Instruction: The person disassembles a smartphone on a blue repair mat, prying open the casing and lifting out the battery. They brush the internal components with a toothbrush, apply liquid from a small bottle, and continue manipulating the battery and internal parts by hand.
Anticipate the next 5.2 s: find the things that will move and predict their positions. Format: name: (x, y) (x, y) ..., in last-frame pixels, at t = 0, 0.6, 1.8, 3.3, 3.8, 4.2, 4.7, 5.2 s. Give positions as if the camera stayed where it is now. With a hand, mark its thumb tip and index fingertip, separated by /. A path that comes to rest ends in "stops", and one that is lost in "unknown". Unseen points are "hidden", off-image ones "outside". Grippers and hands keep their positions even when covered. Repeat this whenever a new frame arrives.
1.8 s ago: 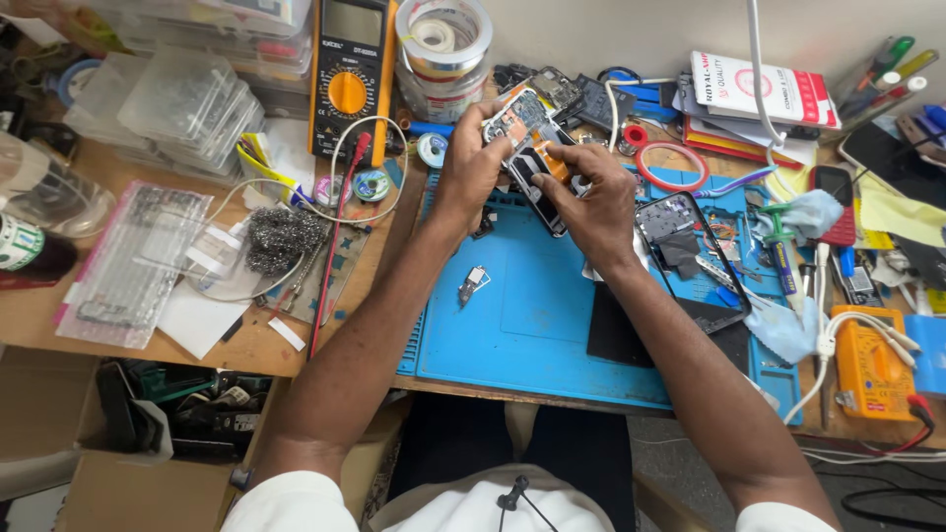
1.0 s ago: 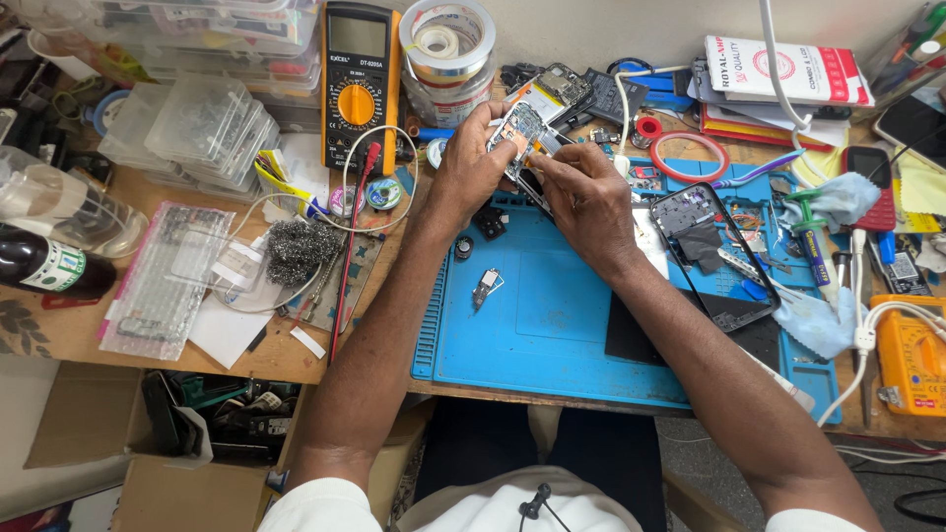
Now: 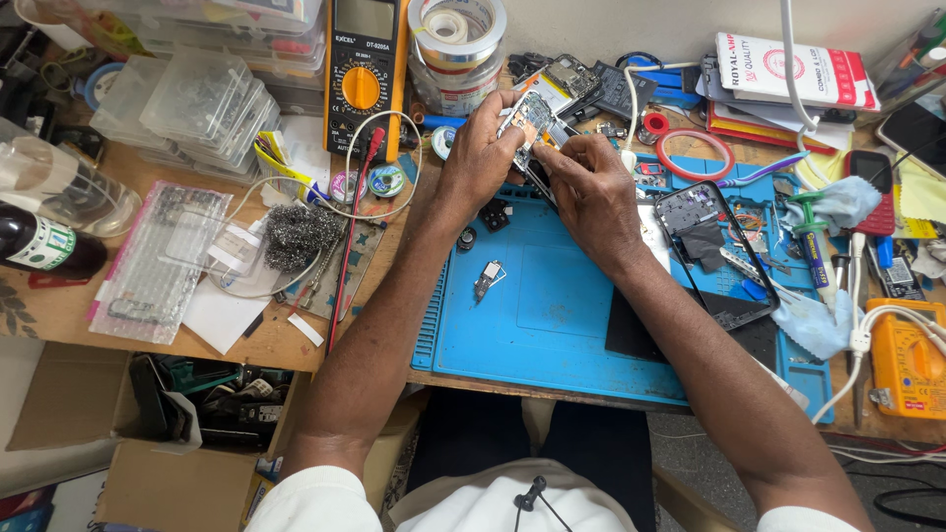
opened smartphone chassis: (550, 152) (666, 83) (786, 35) (854, 6) outside (810, 2) outside outside
left hand: (525, 131)/(522, 101) (645, 60)/(637, 40) (761, 18)/outside outside outside outside outside outside
right hand: (551, 176)/(534, 148) (669, 102)/(662, 72) (785, 55)/(785, 27) (853, 13)/outside outside (805, 8)/(800, 10) outside outside

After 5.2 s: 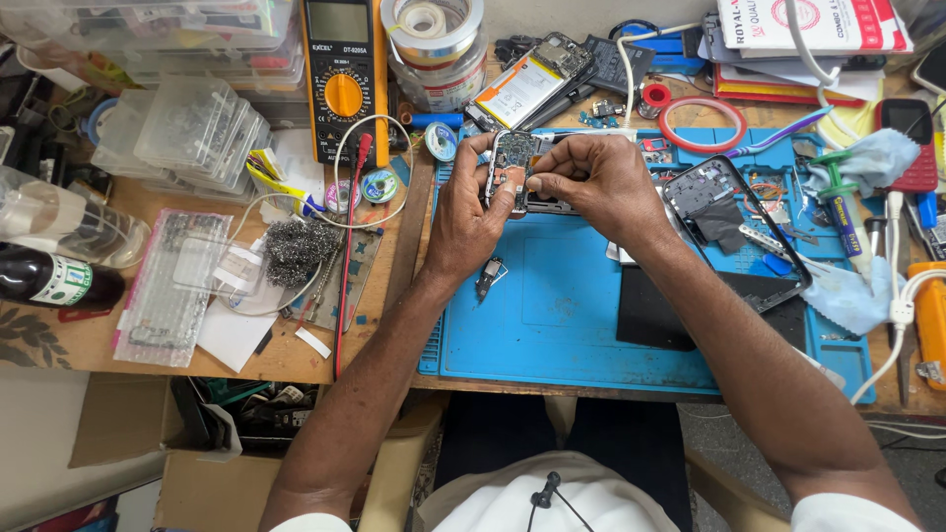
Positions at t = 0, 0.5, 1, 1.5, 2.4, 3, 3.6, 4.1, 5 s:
opened smartphone chassis: (556, 174) (545, 185) (535, 204) (523, 221) (478, 250) (428, 266) (421, 268) (388, 280) (295, 335)
left hand: (516, 177)/(499, 140) (507, 187)/(491, 150) (498, 206)/(483, 171) (492, 231)/(472, 197) (439, 244)/(432, 216) (395, 255)/(392, 228) (386, 260)/(384, 230) (353, 271)/(354, 236) (270, 315)/(285, 281)
right hand: (535, 182)/(540, 175) (524, 193)/(532, 186) (516, 212)/(526, 206) (500, 231)/(507, 222) (459, 261)/(466, 249) (417, 283)/(397, 271) (411, 288)/(385, 279) (387, 304)/(352, 296) (279, 360)/(246, 351)

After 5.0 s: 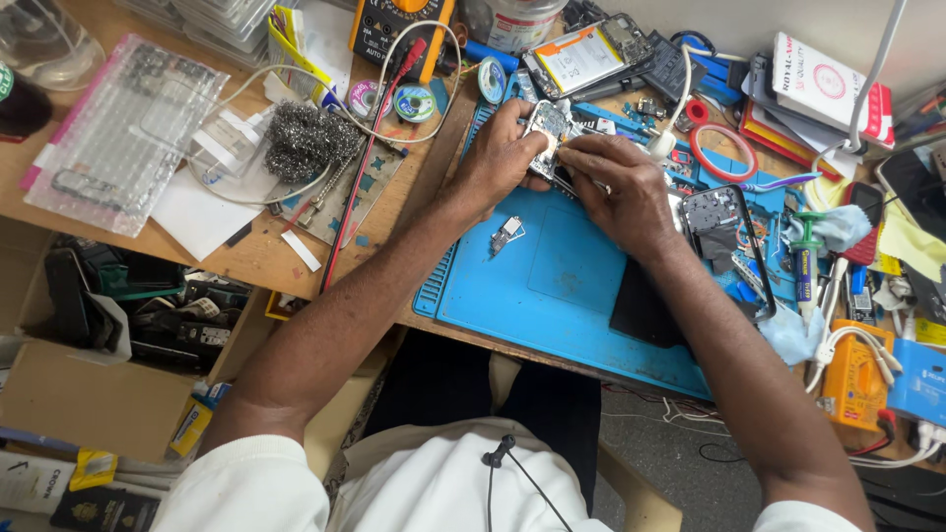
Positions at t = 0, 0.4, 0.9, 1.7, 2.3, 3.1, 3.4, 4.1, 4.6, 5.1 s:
opened smartphone chassis: (579, 160) (582, 159) (586, 161) (575, 225) (663, 255) (672, 290) (658, 286) (636, 293) (608, 310) (601, 305)
left hand: (544, 138)/(542, 114) (550, 136)/(546, 114) (553, 136)/(547, 111) (571, 161)/(577, 146) (667, 181)/(678, 172) (670, 216)/(675, 210) (659, 226)/(672, 207) (638, 244)/(652, 213) (613, 251)/(617, 217) (604, 248)/(612, 212)
right hand: (574, 174)/(561, 154) (575, 171)/(562, 152) (577, 174)/(562, 155) (593, 184)/(598, 123) (743, 197)/(735, 167) (712, 269)/(720, 251) (714, 272)/(722, 258) (696, 320)/(704, 307) (644, 345)/(638, 308) (622, 294)/(612, 269)

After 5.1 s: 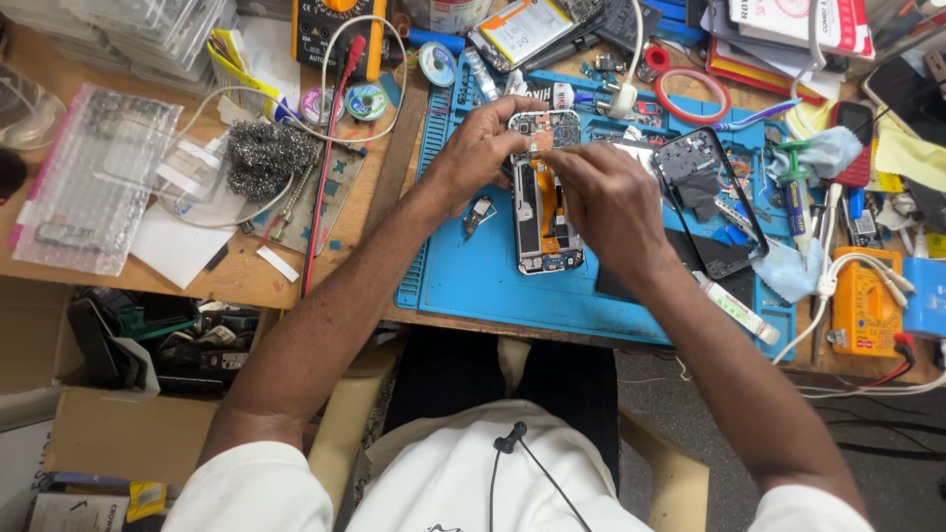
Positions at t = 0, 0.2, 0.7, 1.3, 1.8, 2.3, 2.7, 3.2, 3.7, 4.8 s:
opened smartphone chassis: (547, 192) (543, 196) (523, 186) (527, 203) (517, 176) (490, 191) (518, 216) (622, 384) (570, 348) (615, 330)
left hand: (539, 139)/(547, 111) (525, 134)/(545, 112) (508, 118)/(520, 103) (518, 175)/(538, 122) (502, 149)/(513, 104) (481, 161)/(495, 112) (497, 176)/(495, 117) (596, 385)/(588, 307) (521, 398)/(498, 300) (589, 384)/(614, 328)
right hand: (559, 175)/(545, 153) (547, 168)/(535, 154) (522, 162)/(515, 145) (533, 164)/(536, 158) (523, 253)/(505, 216) (492, 276)/(479, 231) (513, 331)/(538, 291) (675, 447)/(678, 416) (646, 393)/(626, 356) (621, 398)/(642, 335)

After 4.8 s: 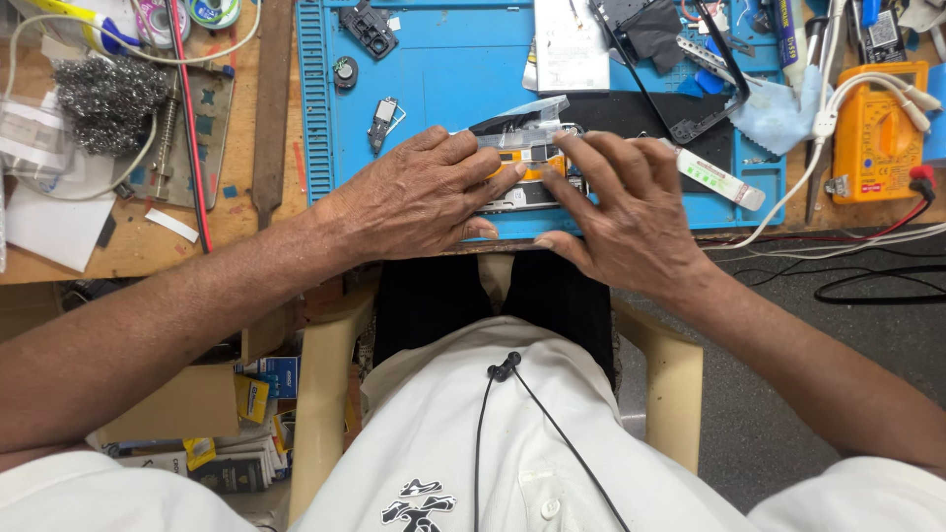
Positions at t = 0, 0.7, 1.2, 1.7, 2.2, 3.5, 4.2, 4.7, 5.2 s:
opened smartphone chassis: (517, 168) (530, 189) (531, 190) (529, 201) (518, 224) (528, 159) (513, 226) (518, 250) (501, 237)
left hand: (496, 233)/(514, 166) (518, 253)/(534, 188) (528, 252)/(538, 195) (512, 256)/(527, 208) (517, 283)/(524, 224) (530, 210)/(523, 177) (483, 233)/(465, 175) (481, 264)/(469, 206) (472, 278)/(449, 198)
right hand: (534, 242)/(553, 170) (556, 247)/(579, 188) (561, 244)/(576, 193) (536, 268)/(562, 200) (523, 290)/(544, 214) (630, 165)/(639, 125) (569, 213)/(569, 213) (537, 223)/(547, 193) (524, 239)/(530, 233)

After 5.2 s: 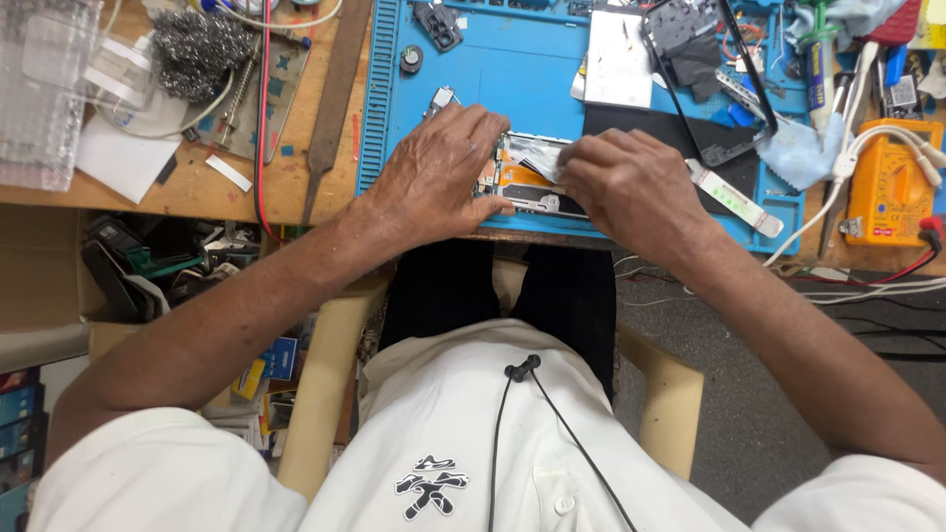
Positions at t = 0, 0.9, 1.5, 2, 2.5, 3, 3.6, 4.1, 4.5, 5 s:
opened smartphone chassis: (541, 176) (521, 179) (546, 181) (539, 168) (536, 161) (537, 162) (541, 177) (501, 158) (509, 147) (515, 143)
left hand: (506, 216)/(498, 128) (500, 217)/(494, 131) (507, 217)/(503, 133) (501, 206)/(514, 139) (497, 199)/(509, 135) (498, 200)/(505, 148) (502, 209)/(506, 178) (487, 198)/(478, 112) (482, 187)/(460, 104) (485, 186)/(466, 110)
right hand: (563, 182)/(569, 177) (535, 166)/(545, 156) (587, 183)/(589, 182) (578, 209)/(574, 187) (593, 165)/(585, 141) (574, 205)/(574, 195) (577, 170)/(543, 150) (522, 161)/(486, 141) (549, 190)/(521, 145) (551, 194)/(522, 141)

